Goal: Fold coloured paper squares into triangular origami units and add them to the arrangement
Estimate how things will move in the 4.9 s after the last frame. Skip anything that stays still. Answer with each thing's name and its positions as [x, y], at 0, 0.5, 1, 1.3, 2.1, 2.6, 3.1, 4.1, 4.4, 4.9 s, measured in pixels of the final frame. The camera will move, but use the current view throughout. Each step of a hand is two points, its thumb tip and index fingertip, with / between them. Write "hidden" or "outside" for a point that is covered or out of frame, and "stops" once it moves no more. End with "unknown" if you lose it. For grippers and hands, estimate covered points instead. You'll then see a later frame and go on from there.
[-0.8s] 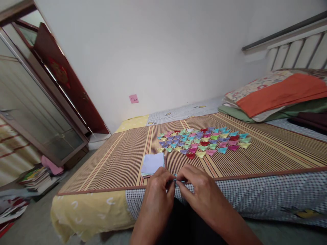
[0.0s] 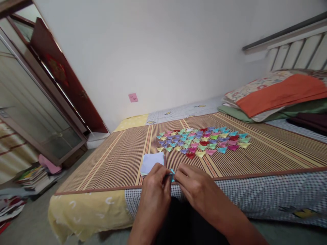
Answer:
turquoise origami unit: [172, 176] [174, 176] [176, 177] [174, 174] [175, 177] [176, 181] [174, 181] [178, 181] [179, 183] [178, 187]
left hand: [168, 174]/[174, 182] [170, 174]/[175, 179] [173, 176]/[179, 181] [172, 175]/[175, 171] [172, 171]/[173, 173] [175, 173]/[176, 175] [174, 174]/[177, 178] [175, 170]/[175, 174] [179, 183]/[183, 178] [172, 185]/[180, 183]
right hand: [180, 180]/[178, 188] [182, 179]/[179, 187] [183, 178]/[180, 185] [180, 179]/[178, 185] [180, 176]/[180, 180] [181, 177]/[179, 179] [178, 181]/[178, 189] [181, 177]/[182, 184] [182, 179]/[184, 183] [181, 187]/[181, 191]

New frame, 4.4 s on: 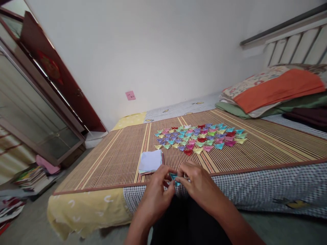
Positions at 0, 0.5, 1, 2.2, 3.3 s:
turquoise origami unit: [175, 180] [175, 184] [177, 184] [180, 179] [196, 178]
left hand: [175, 180]/[180, 175] [169, 182]/[176, 180] [176, 187]/[180, 186] [176, 177]/[180, 180] [176, 181]/[177, 181]
right hand: [179, 176]/[181, 180] [178, 184]/[178, 187] [180, 181]/[182, 187] [184, 173]/[185, 178] [201, 172]/[203, 176]

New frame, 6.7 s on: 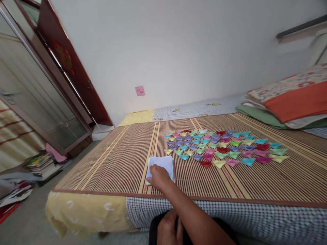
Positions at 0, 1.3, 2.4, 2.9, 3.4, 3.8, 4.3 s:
lavender paper square: [161, 167] [183, 204] [196, 219] [188, 203] [201, 229] [199, 229] [197, 227]
left hand: [181, 218]/[187, 217] [176, 205]/[178, 198] [175, 211]/[167, 227] [169, 206]/[165, 213] [180, 218]/[176, 219] [174, 217]/[171, 208] [176, 216]/[172, 223]
right hand: [148, 178]/[149, 171] [203, 196]/[199, 193] [216, 208]/[226, 225] [211, 211]/[217, 220] [217, 209]/[218, 214] [218, 210]/[217, 210] [218, 209]/[217, 211]

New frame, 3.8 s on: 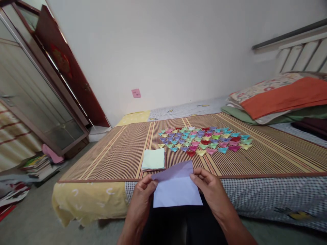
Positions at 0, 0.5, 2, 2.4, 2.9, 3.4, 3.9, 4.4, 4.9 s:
lavender paper square: [175, 184] [175, 184] [165, 147] [164, 136] [161, 138] [160, 138] [161, 139] [159, 133] [160, 134]
left hand: [160, 180]/[159, 178] [162, 181]/[159, 188] [159, 149]/[156, 148] [162, 134]/[161, 137] [159, 137]/[160, 142] [159, 136]/[159, 140] [159, 135]/[159, 138] [159, 135]/[160, 136] [162, 136]/[161, 137]
right hand: [189, 173]/[190, 177] [189, 174]/[191, 177] [171, 145]/[171, 145] [170, 134]/[171, 135] [170, 135]/[172, 138] [169, 144]/[162, 140] [168, 141]/[163, 140] [167, 137]/[170, 140] [168, 139]/[171, 142]

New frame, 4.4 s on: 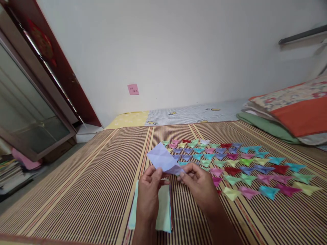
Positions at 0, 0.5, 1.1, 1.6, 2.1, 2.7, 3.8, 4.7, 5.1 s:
lavender paper square: [164, 161] [164, 162] [177, 166] [184, 192] [167, 179] [172, 169] [178, 178] [177, 178] [174, 180]
left hand: [165, 168]/[164, 165] [169, 169]/[166, 166] [172, 172]/[174, 175] [175, 176]/[168, 166] [161, 168]/[157, 169] [175, 171]/[172, 167] [173, 171]/[170, 183] [177, 176]/[172, 161] [171, 173]/[172, 167]
right hand: [178, 171]/[182, 176] [178, 173]/[184, 179] [183, 171]/[185, 175] [184, 175]/[179, 170] [180, 187]/[170, 184] [181, 172]/[184, 180] [185, 167]/[182, 171] [184, 172]/[177, 173] [187, 172]/[175, 171]

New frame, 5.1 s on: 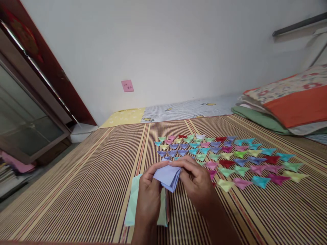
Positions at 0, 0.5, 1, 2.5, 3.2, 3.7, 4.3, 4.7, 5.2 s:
lavender paper square: [168, 176] [169, 168] [174, 175] [168, 176] [168, 178] [167, 178] [166, 177] [165, 177] [168, 181]
left hand: [166, 170]/[167, 163] [167, 172]/[158, 152] [173, 170]/[175, 171] [162, 171]/[168, 166] [158, 169]/[166, 168] [166, 178]/[167, 167] [168, 174]/[166, 171] [167, 172]/[166, 172] [170, 175]/[169, 179]
right hand: [181, 167]/[169, 167] [179, 164]/[182, 166] [176, 166]/[176, 168] [176, 177]/[169, 169] [173, 183]/[168, 170] [177, 171]/[169, 170] [170, 171]/[170, 177] [171, 169]/[175, 175] [173, 171]/[176, 177]

